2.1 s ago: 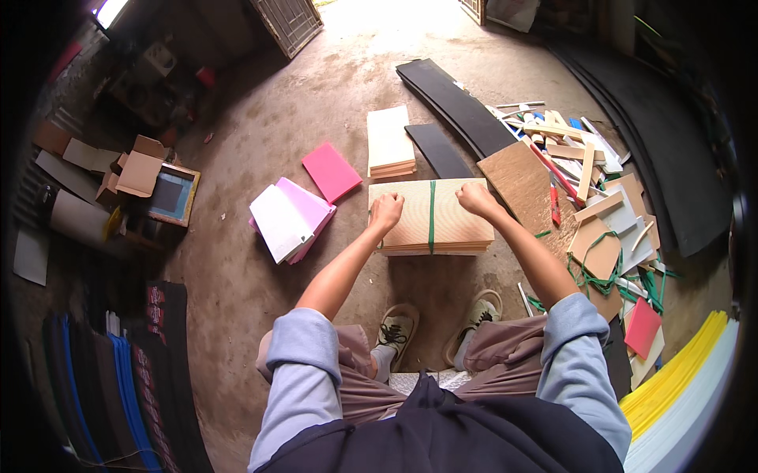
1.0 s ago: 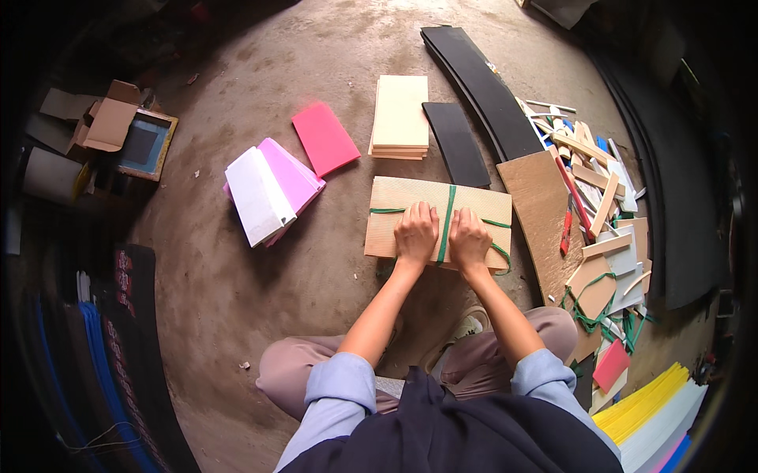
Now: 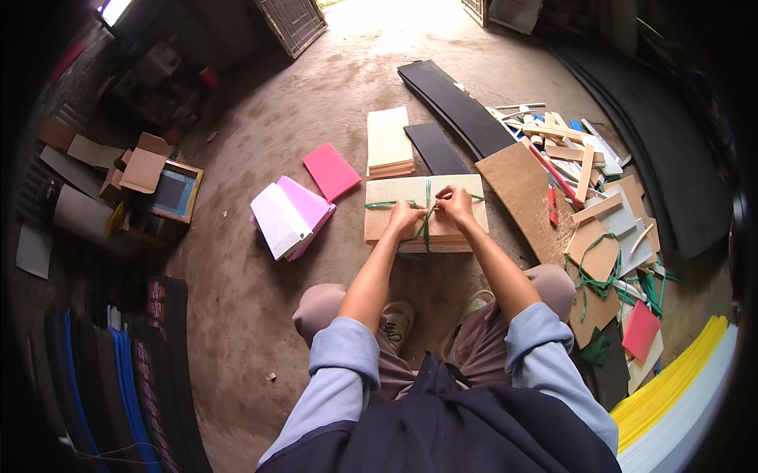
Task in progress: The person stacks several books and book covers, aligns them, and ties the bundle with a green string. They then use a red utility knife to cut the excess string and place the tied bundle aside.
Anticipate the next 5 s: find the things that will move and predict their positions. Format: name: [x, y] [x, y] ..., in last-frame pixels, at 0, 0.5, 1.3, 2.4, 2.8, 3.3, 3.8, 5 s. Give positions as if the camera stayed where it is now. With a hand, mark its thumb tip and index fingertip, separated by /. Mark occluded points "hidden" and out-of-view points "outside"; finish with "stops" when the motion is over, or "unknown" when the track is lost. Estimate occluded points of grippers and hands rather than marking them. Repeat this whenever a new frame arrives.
left hand: [428, 212]/[424, 211] [430, 212]/[425, 212] [423, 200]/[418, 205] [425, 205]/[422, 203] [432, 203]/[427, 201] [441, 214]/[423, 199] [431, 212]/[416, 200] [421, 176]/[420, 192]
right hand: [437, 201]/[437, 199] [432, 204]/[439, 200] [448, 200]/[448, 196] [440, 193]/[446, 199] [444, 188]/[441, 202] [441, 205]/[442, 203] [436, 218]/[443, 207] [442, 196]/[441, 201]

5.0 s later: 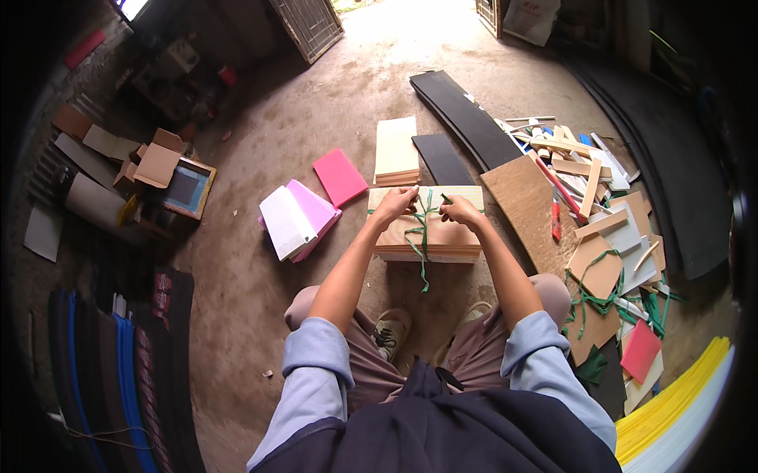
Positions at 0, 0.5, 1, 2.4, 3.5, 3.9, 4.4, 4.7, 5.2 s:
left hand: [418, 186]/[418, 202] [403, 169]/[403, 184] [402, 167]/[402, 172] [425, 208]/[423, 202] [433, 206]/[427, 203] [431, 204]/[425, 201] [425, 202]/[418, 201] [425, 194]/[415, 206] [409, 209]/[415, 224]
right hand: [440, 206]/[439, 211] [443, 208]/[441, 214] [441, 204]/[429, 203] [431, 211]/[435, 202] [441, 207]/[443, 207] [449, 194]/[443, 201] [451, 190]/[455, 200] [452, 163]/[451, 178] [437, 171]/[440, 184]

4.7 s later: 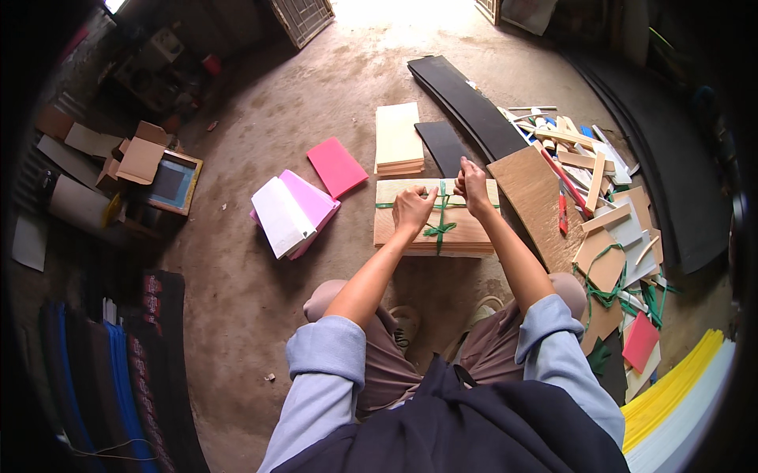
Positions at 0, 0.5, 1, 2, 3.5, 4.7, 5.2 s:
green tying string: [443, 208] [440, 215] [440, 214] [442, 215] [436, 220] [439, 212] [431, 220]
left hand: [436, 189]/[424, 202] [420, 205]/[427, 221] [420, 222]/[422, 244] [418, 203]/[426, 215] [417, 225]/[420, 248] [442, 199]/[446, 214] [426, 208]/[430, 222]
right hand: [463, 157]/[462, 172] [447, 164]/[449, 178] [453, 152]/[451, 166] [450, 192]/[446, 185] [427, 184]/[433, 189] [469, 180]/[464, 172] [431, 212]/[426, 206]

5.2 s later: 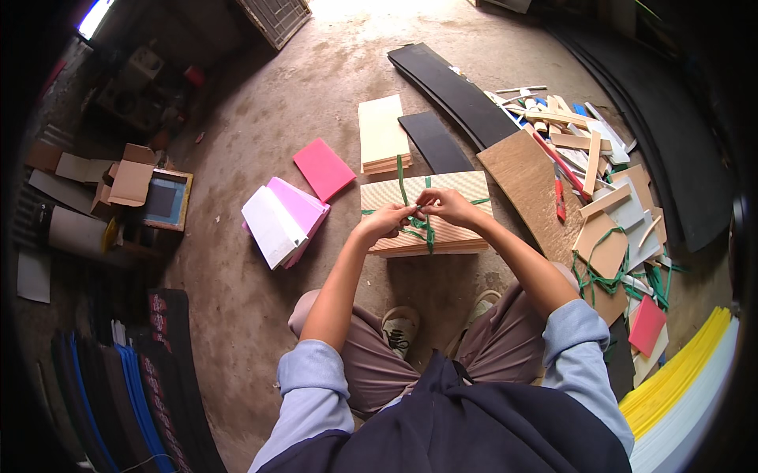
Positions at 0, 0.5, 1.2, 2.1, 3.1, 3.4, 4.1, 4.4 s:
left hand: [415, 207]/[421, 221] [417, 211]/[411, 227] [423, 200]/[414, 191] [404, 202]/[402, 200] [382, 184]/[388, 199] [392, 188]/[396, 203] [389, 252]/[402, 269] [394, 253]/[406, 272]
right hand: [420, 211]/[416, 204] [427, 206]/[420, 203] [435, 191]/[432, 186] [454, 162]/[448, 177] [440, 196]/[449, 194] [431, 164]/[439, 176] [434, 150]/[435, 168] [433, 151]/[434, 167]

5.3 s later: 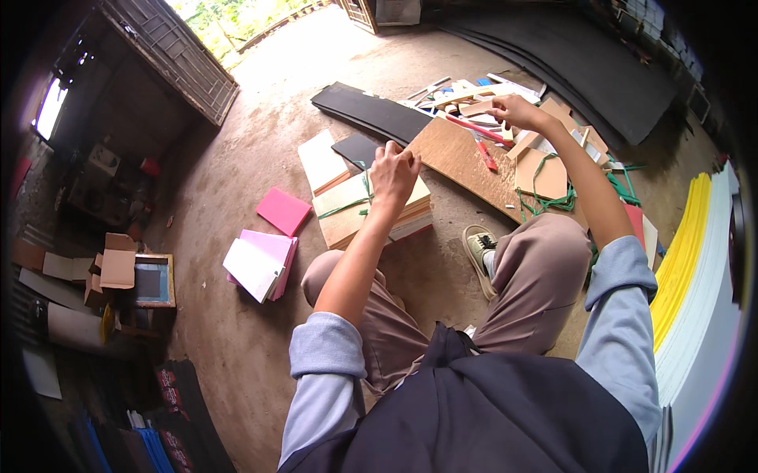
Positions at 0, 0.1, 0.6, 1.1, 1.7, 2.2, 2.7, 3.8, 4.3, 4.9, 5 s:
red utility knife: [484, 153] [484, 153] [484, 153] [479, 156] [447, 120] [372, 187] [381, 166] [362, 162] [376, 168] [381, 163] [384, 163]
left hand: [419, 156]/[410, 161] [418, 142]/[408, 143] [474, 164]/[469, 165] [483, 173]/[478, 170] [456, 150]/[447, 146] [357, 236]/[356, 236] [376, 192]/[380, 195] [314, 223]/[301, 214] [358, 203]/[354, 202] [382, 212]/[372, 212] [377, 214]/[367, 215]
right hand: [489, 112]/[498, 117] [511, 122]/[518, 129] [508, 176]/[507, 176] [489, 177]/[491, 168] [443, 133]/[443, 143] [383, 204]/[394, 198] [381, 189]/[385, 189] [365, 187]/[367, 184] [381, 193]/[380, 189] [382, 186]/[386, 188] [383, 186]/[389, 187]

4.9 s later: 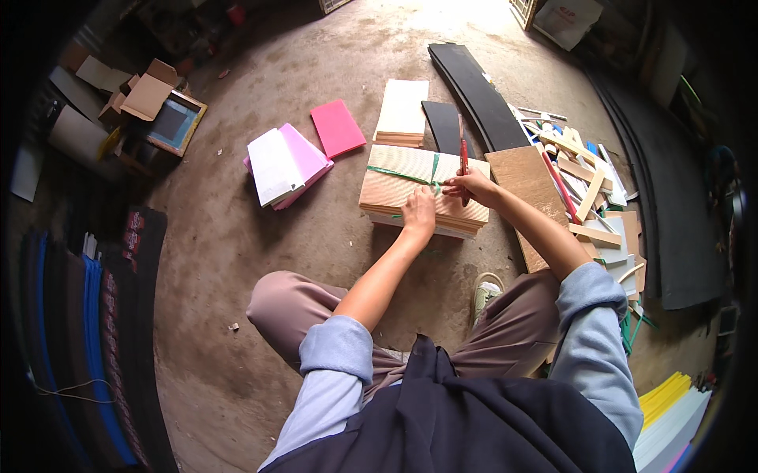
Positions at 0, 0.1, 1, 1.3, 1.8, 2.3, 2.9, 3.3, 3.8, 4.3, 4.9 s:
red utility knife: [463, 155] [465, 156] [441, 210] [436, 218] [429, 221] [498, 199] [572, 263] [538, 250] [540, 252] stops
green string offcut: hidden hidden hidden hidden hidden [449, 185] [528, 209] [520, 229] [564, 248] [633, 306] [631, 323]
left hand: [432, 201]/[423, 194] [426, 199]/[417, 193] [409, 191]/[410, 205] [411, 196]/[414, 204] [411, 201]/[414, 212] [442, 182]/[448, 200] [528, 204]/[531, 205] [516, 214]/[518, 216] [564, 234]/[566, 233] [561, 304]/[569, 288] [551, 298]/[557, 296]
right hand: [450, 178]/[452, 182] [451, 178]/[455, 182] [444, 219]/[451, 221] [438, 228]/[446, 229] [432, 232]/[438, 231] [501, 214]/[507, 216] [567, 275]/[577, 270] [536, 264]/[547, 259] [565, 266]/[561, 260] [633, 318]/[635, 316] [545, 315]/[557, 297]

